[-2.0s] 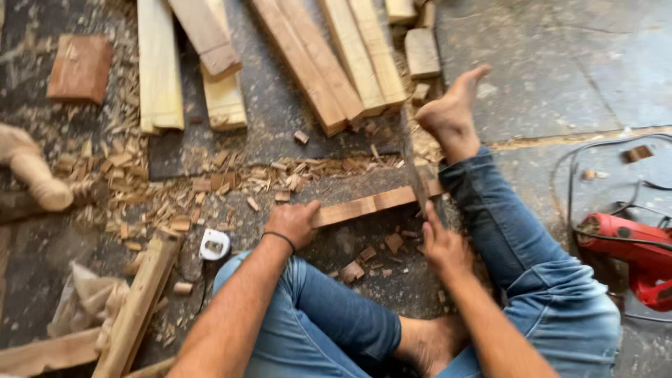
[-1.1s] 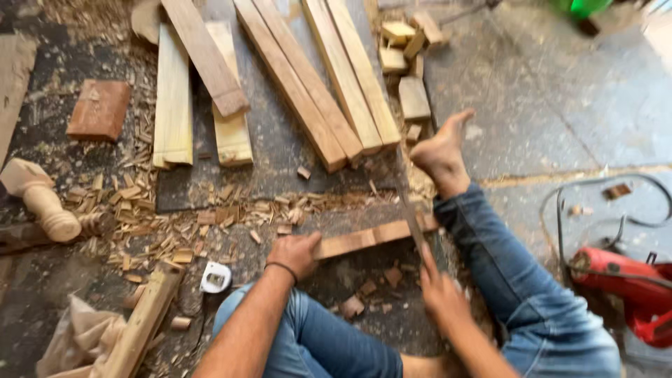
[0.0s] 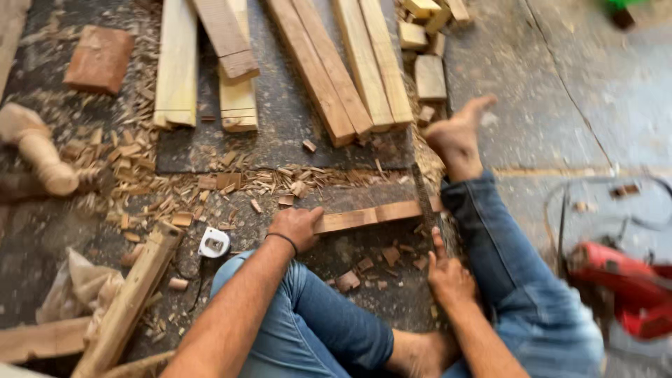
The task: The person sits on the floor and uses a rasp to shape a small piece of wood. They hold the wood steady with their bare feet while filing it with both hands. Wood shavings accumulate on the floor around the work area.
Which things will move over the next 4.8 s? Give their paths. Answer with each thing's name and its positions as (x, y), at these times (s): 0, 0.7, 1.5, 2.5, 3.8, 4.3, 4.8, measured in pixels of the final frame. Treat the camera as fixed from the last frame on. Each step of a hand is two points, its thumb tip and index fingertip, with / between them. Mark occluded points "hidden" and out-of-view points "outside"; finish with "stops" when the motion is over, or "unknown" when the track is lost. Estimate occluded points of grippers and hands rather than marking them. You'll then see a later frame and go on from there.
metal wood rasp: (425, 202) (403, 258) (403, 254) (411, 188) (423, 177) (412, 182) (426, 246)
wood piece with wavy carved edge: (368, 215) (365, 231) (366, 223) (371, 206) (376, 202) (364, 206) (365, 220)
left hand: (314, 237)/(315, 224) (311, 237)/(314, 223) (313, 232)/(311, 217) (317, 231)/(313, 214) (316, 227)/(312, 210) (314, 221)/(312, 205) (311, 220)/(312, 208)
right hand: (433, 266)/(440, 238) (407, 276)/(412, 251) (410, 277)/(412, 253) (416, 249)/(418, 226) (424, 238)/(428, 214) (420, 233)/(425, 206) (429, 278)/(433, 239)

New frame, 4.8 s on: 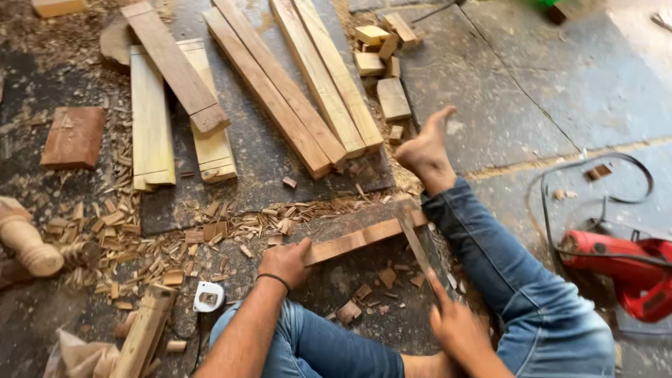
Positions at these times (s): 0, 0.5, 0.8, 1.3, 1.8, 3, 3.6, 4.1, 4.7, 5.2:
metal wood rasp: (421, 256) (442, 182) (419, 237) (426, 246) (411, 211) (426, 220) (402, 228) (379, 216) (387, 222) (393, 242)
left hand: (305, 246)/(305, 234) (308, 258)/(305, 235) (308, 252)/(305, 234) (307, 249)/(306, 239) (308, 255)/(305, 241) (309, 264)/(302, 244) (310, 271)/(301, 247) (306, 254)/(298, 239) (305, 258)/(297, 242) (306, 261)/(297, 244)
right hand: (429, 288)/(427, 249) (434, 240)/(442, 202) (429, 288)/(426, 252) (439, 280)/(430, 245) (424, 267)/(423, 236) (415, 265)/(420, 245) (410, 284)/(416, 254) (387, 262)/(389, 231) (393, 257)/(393, 231) (397, 278)/(396, 248)

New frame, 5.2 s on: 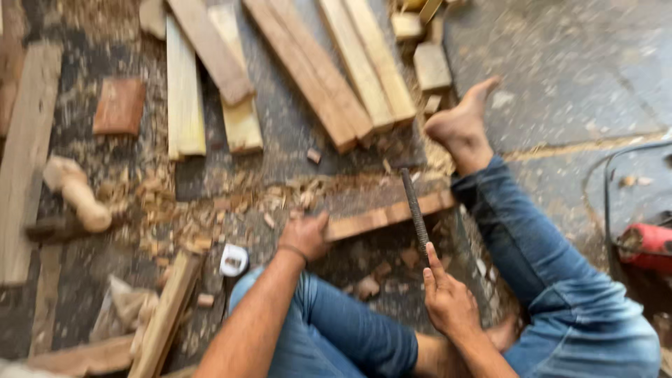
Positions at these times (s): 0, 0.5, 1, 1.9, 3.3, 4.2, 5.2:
metal wood rasp: (419, 223) (406, 226) (404, 188) (415, 165) (421, 193) (441, 211) (453, 199)
wood piece with wavy carved edge: (380, 217) (381, 211) (377, 203) (378, 201) (388, 200) (379, 212) (387, 203)
left hand: (329, 234)/(321, 217) (331, 234)/(323, 215) (329, 231)/(323, 214) (327, 232)/(321, 219) (337, 224)/(332, 210) (332, 217)/(330, 208) (330, 221)/(331, 214)
right hand: (420, 260)/(422, 229) (417, 261)/(413, 230) (416, 233)/(418, 208) (426, 228)/(428, 206) (433, 255)/(436, 227) (454, 255)/(452, 224) (462, 252)/(461, 222)

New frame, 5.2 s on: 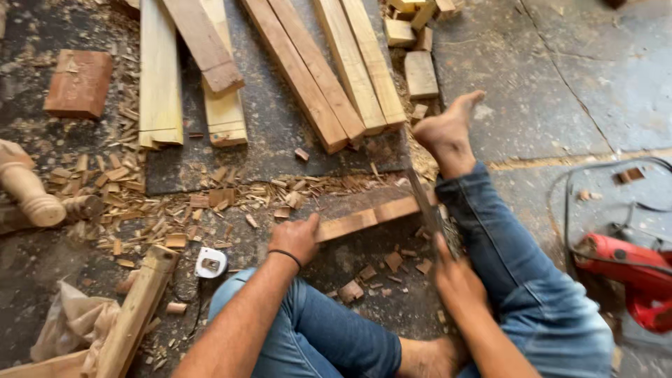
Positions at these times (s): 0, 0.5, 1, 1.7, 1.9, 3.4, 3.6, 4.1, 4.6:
metal wood rasp: (428, 213) (412, 181) (389, 257) (515, 351) outside (331, 247) (349, 261) (345, 231) (358, 202)
wood piece with wavy carved edge: (366, 217) (362, 215) (366, 216) (375, 246) (370, 234) (363, 197) (369, 197) (371, 180) (363, 195)
left hand: (308, 236)/(309, 228) (313, 242)/(308, 228) (310, 237)/(308, 220) (290, 263)/(299, 230) (295, 256)/(297, 243) (300, 251)/(287, 231) (298, 244)/(290, 230) stops
right hand: (437, 266)/(436, 237) (423, 241)/(423, 214) (407, 317)/(417, 285) outside outside (358, 296)/(352, 272) (366, 290)/(359, 266) (361, 261)/(353, 240) (391, 260)/(380, 220)

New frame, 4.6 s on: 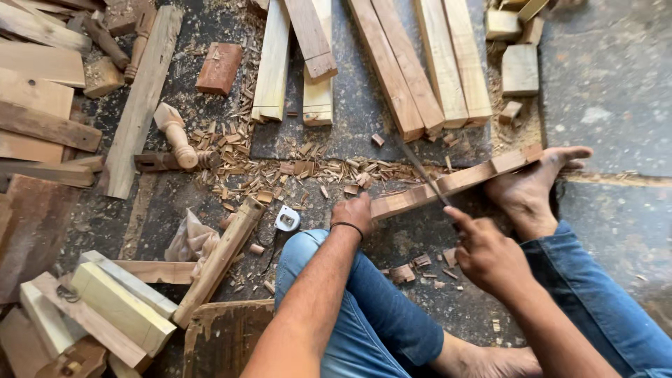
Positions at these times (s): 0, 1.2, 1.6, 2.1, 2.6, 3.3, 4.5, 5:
metal wood rasp: (433, 186) (418, 209) (409, 197) (399, 189) (426, 209) (417, 214) (441, 194) (463, 269)
wood piece with wavy carved edge: (444, 185) (448, 180) (441, 178) (444, 185) (443, 184) (448, 176) (446, 182) (438, 197)
right hand: (456, 252)/(453, 209) (440, 275)/(440, 252) (440, 261)/(441, 253) (429, 244)/(426, 233) (460, 250)/(453, 234) (446, 252)/(442, 238) (461, 236)/(460, 217) (467, 342)/(474, 314)

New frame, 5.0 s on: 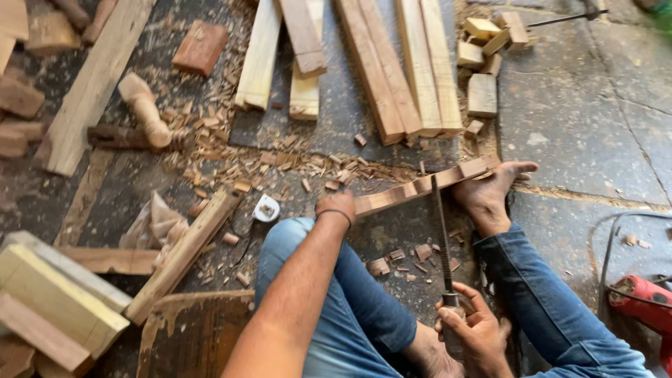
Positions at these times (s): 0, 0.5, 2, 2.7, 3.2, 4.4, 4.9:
metal wood rasp: (443, 247) (489, 255) (529, 276) (480, 254) (502, 264) (470, 265) (376, 235)
wood piece with wavy carved edge: (417, 188) (421, 193) (390, 186) (399, 190) (370, 195) (388, 227) (392, 200)
left hand: (346, 202)/(344, 200) (355, 217)/(349, 199) (329, 222)/(324, 183) (333, 205)/(331, 196) (301, 220)/(304, 195) (334, 255)/(329, 226) (336, 236)/(322, 217)
right hand: (448, 308)/(452, 286) (458, 310)/(475, 294) (478, 336)/(494, 314) (452, 317)/(471, 293) (472, 323)/(486, 299) (470, 330)/(471, 297) (408, 283)/(396, 261)

